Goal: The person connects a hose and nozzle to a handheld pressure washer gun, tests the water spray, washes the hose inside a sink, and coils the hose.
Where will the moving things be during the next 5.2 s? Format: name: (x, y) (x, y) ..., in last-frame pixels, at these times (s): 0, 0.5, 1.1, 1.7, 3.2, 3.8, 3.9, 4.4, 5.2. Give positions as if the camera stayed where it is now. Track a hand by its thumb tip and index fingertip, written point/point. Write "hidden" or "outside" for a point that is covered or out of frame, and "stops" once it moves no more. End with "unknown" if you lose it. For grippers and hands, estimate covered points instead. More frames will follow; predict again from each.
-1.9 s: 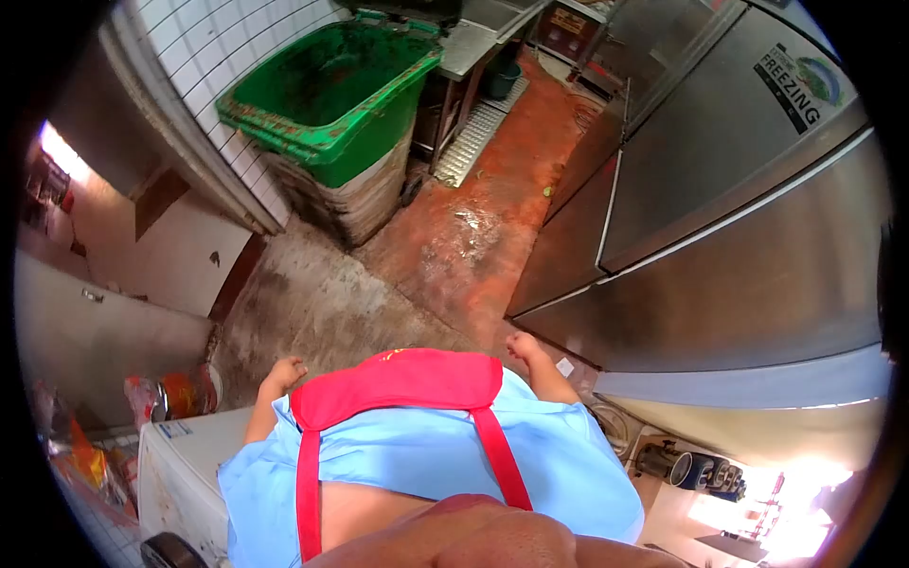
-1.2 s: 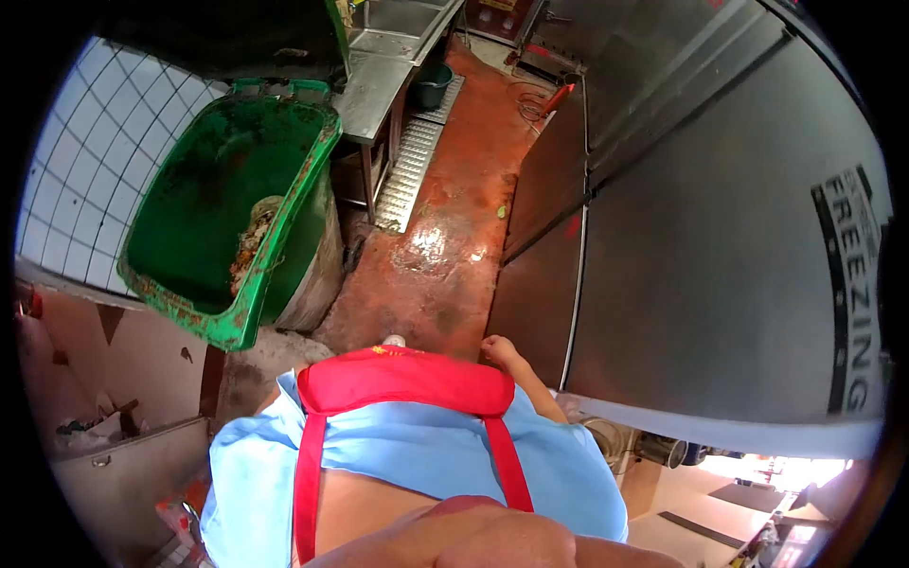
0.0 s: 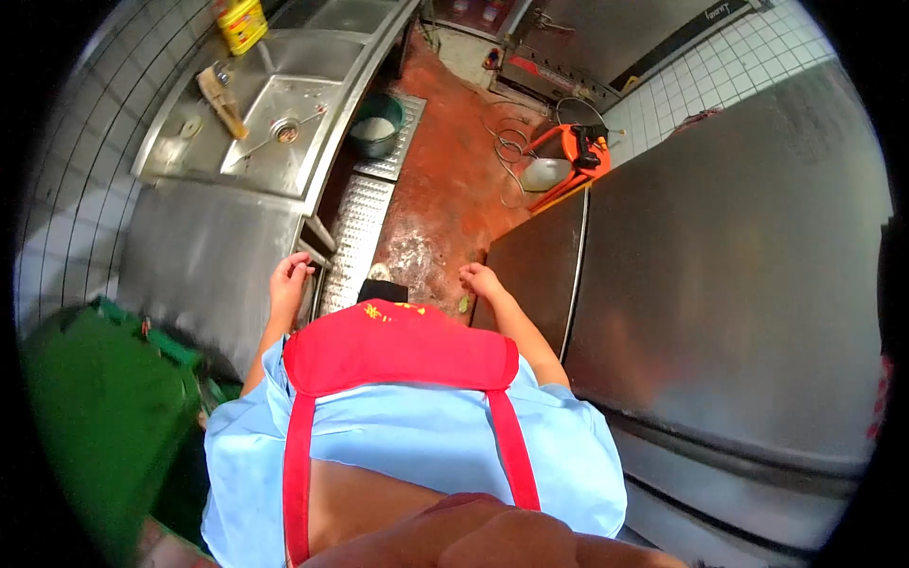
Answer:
long grey hose: (510, 146) (510, 146) (510, 146) (510, 146) (510, 143) (512, 121) (518, 108) (524, 60) (513, 20)
left hand: (303, 264)/(306, 255) (345, 126)/(350, 123) (392, 124)/(390, 128) (463, 94)/(463, 93) (454, 107)/(452, 104) (457, 105)/(455, 104) (467, 101)/(469, 97) (526, 86)/(525, 82) (508, 21)/(503, 17)
right hand: (461, 276)/(461, 280) (488, 244)/(491, 244) (557, 135)/(560, 138) (515, 143)/(515, 146) (495, 140)/(501, 137) (499, 121)/(504, 123) (507, 109)/(513, 112) (526, 59)/(531, 64) (581, 136)/(591, 139)

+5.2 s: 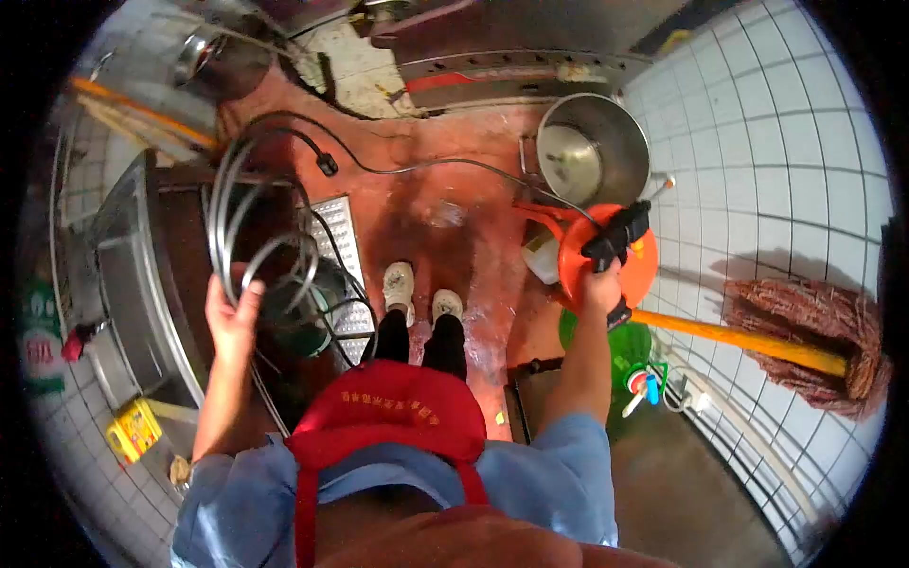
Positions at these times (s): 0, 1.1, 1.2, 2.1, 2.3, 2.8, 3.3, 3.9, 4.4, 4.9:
black cordless pressure washer gun: (615, 237) (367, 292) (356, 277) (272, 271) (264, 263) (265, 231) (276, 190) (259, 215) (233, 194) (209, 150)
long grey hose: (263, 234) (85, 428) (120, 402) (181, 323) (176, 336) (170, 338) (170, 338) (170, 338) (170, 338) (207, 204)
left hand: (254, 283)/(242, 270) (89, 438)/(91, 438) (121, 409)/(124, 412) (201, 340)/(206, 340) (195, 344)/(203, 346) (173, 434)/(176, 430) (416, 514)/(421, 515) (440, 488)/(441, 486) (355, 446)/(352, 448) (181, 233)/(187, 226)
right hand: (594, 269)/(614, 262) (404, 432)/(392, 404) (398, 432)/(387, 395) (273, 367)/(263, 324) (268, 339)/(266, 308) (286, 262)/(283, 246) (311, 199)/(302, 192) (304, 242)/(293, 224) (274, 207)/(264, 195) (242, 140)/(239, 137)

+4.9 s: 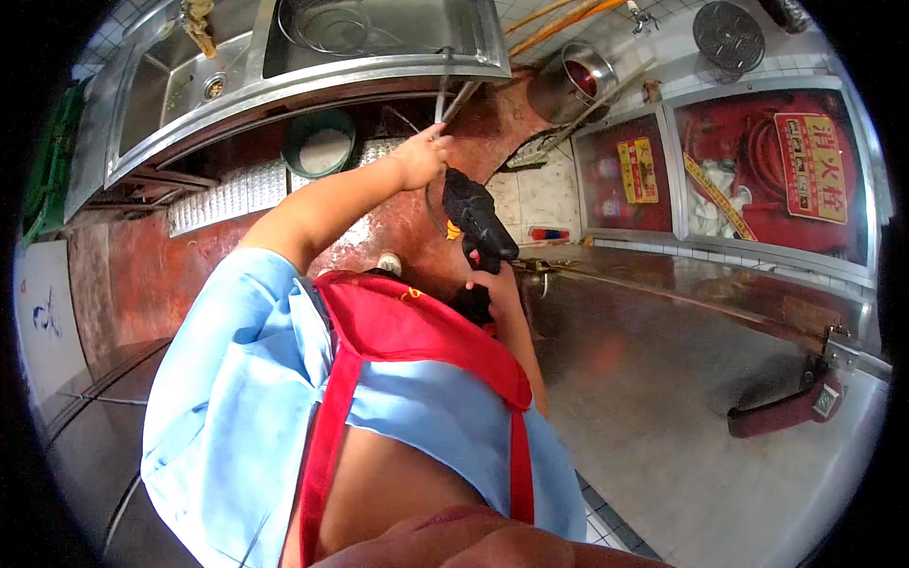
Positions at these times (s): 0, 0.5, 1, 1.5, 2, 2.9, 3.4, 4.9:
black cordless pressure washer gun: (477, 219) (494, 209) (520, 206) (517, 198) (514, 209) (523, 217) (536, 207) (569, 109)
long grey hose: (440, 99) (311, 141) (325, 149) (323, 150) (320, 142) (322, 132) (335, 125) (322, 88)
left hand: (432, 171)/(434, 168) (367, 212)/(365, 209) (391, 220)/(387, 215) (390, 231)/(383, 227) (393, 230)/(384, 224) (395, 228)/(390, 224) (405, 225)/(407, 223) (403, 137)/(400, 132)
right hand: (472, 273)/(475, 258) (488, 258)/(486, 248) (515, 241)/(510, 231) (511, 226)/(506, 220) (503, 235)/(504, 227) (507, 245)/(512, 239) (521, 236)/(524, 230) (565, 125)/(562, 124)

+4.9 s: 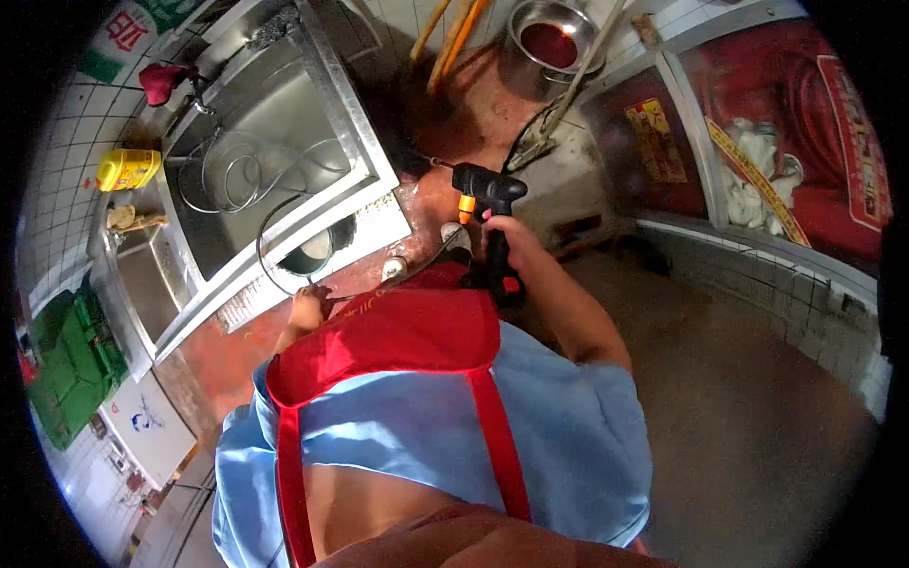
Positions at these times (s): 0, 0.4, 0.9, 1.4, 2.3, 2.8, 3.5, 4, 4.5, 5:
black cordless pressure washer gun: (490, 189) (508, 169) (502, 165) (502, 165) (501, 161) (500, 158) (502, 155) (503, 156) (509, 157) (532, 182)
left hand: (331, 301)/(328, 291) (336, 294)/(333, 287) (332, 296)/(332, 289) (335, 295)/(333, 288) (334, 295)/(333, 291) (336, 294)/(336, 288) (340, 292)/(338, 284) (341, 291)/(338, 285) (343, 289)/(339, 284) (438, 171)/(445, 178)
right hand: (486, 226)/(487, 217) (506, 202)/(506, 196) (502, 202)/(500, 192) (503, 198)/(503, 191) (503, 196)/(502, 187) (503, 196)/(503, 186) (505, 191)/(502, 180) (508, 191)/(503, 180) (514, 195)/(511, 184) (548, 233)/(547, 222)

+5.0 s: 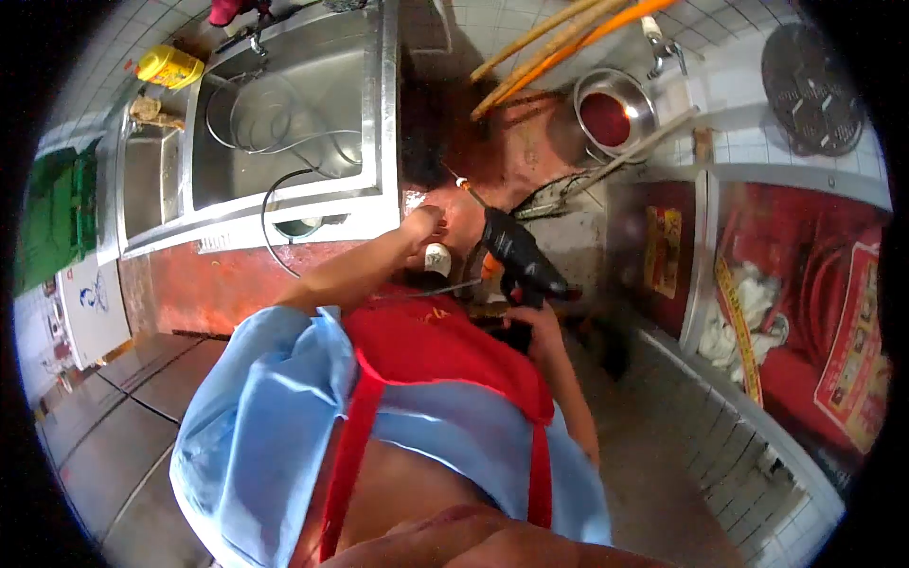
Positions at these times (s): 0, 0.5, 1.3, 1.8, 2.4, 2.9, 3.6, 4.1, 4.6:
black cordless pressure washer gun: (521, 258) (521, 273) (523, 271) (531, 266) (519, 272) (528, 268) (512, 274) (531, 263) (531, 237)
left hand: (442, 207)/(446, 215) (458, 183)/(464, 191) (453, 170)/(463, 178) (452, 168)/(470, 172) (462, 175)/(467, 184) (447, 164)/(468, 168) (450, 172)/(465, 178) (452, 167)/(462, 172) (395, 271)/(397, 264)
right hand: (514, 312)/(518, 300) (519, 334)/(522, 318) (528, 336)/(529, 318) (535, 338)/(537, 320) (519, 336)/(526, 311) (530, 340)/(534, 313) (520, 339)/(527, 317) (535, 330)/(535, 309) (537, 305)/(537, 285)

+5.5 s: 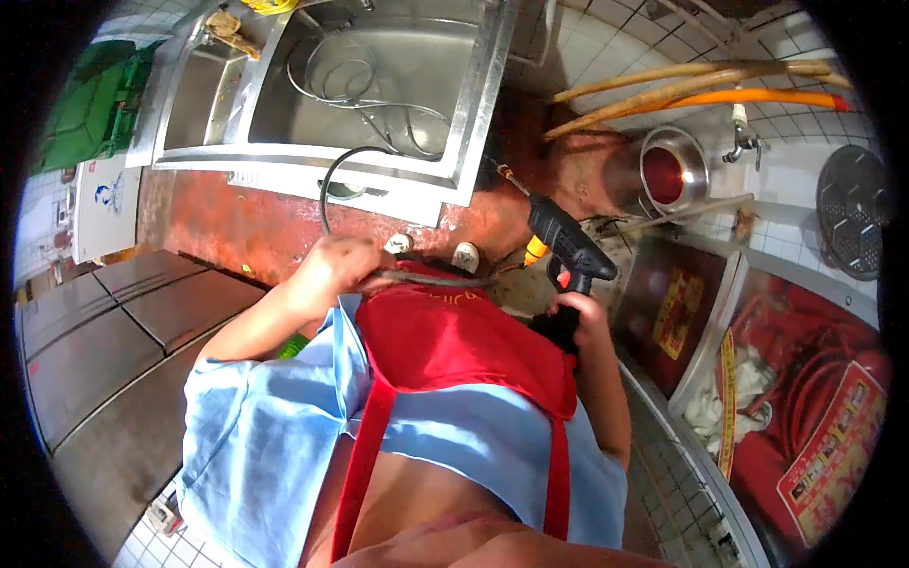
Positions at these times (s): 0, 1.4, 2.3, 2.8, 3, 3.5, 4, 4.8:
black cordless pressure washer gun: (568, 244) (517, 229) (514, 259) (516, 266) (519, 252) (530, 248) (531, 245) (524, 239)
long grey hose: (334, 168) (360, 132) (326, 111) (319, 104) (320, 103) (322, 101) (323, 97) (319, 94)
left hand: (384, 280)/(384, 265) (344, 51)/(348, 28) (336, 70)/(335, 62) (342, 76)/(342, 69) (344, 75)/(344, 69) (337, 80)/(336, 70) (335, 80)/(333, 67) (326, 86)/(326, 69)
right hand: (562, 297)/(562, 282) (494, 279)/(501, 264) (491, 282)/(502, 270) (497, 295)/(507, 282) (499, 292)/(510, 277) (509, 288)/(514, 277) (512, 285)/(514, 276) (510, 257)/(508, 250)

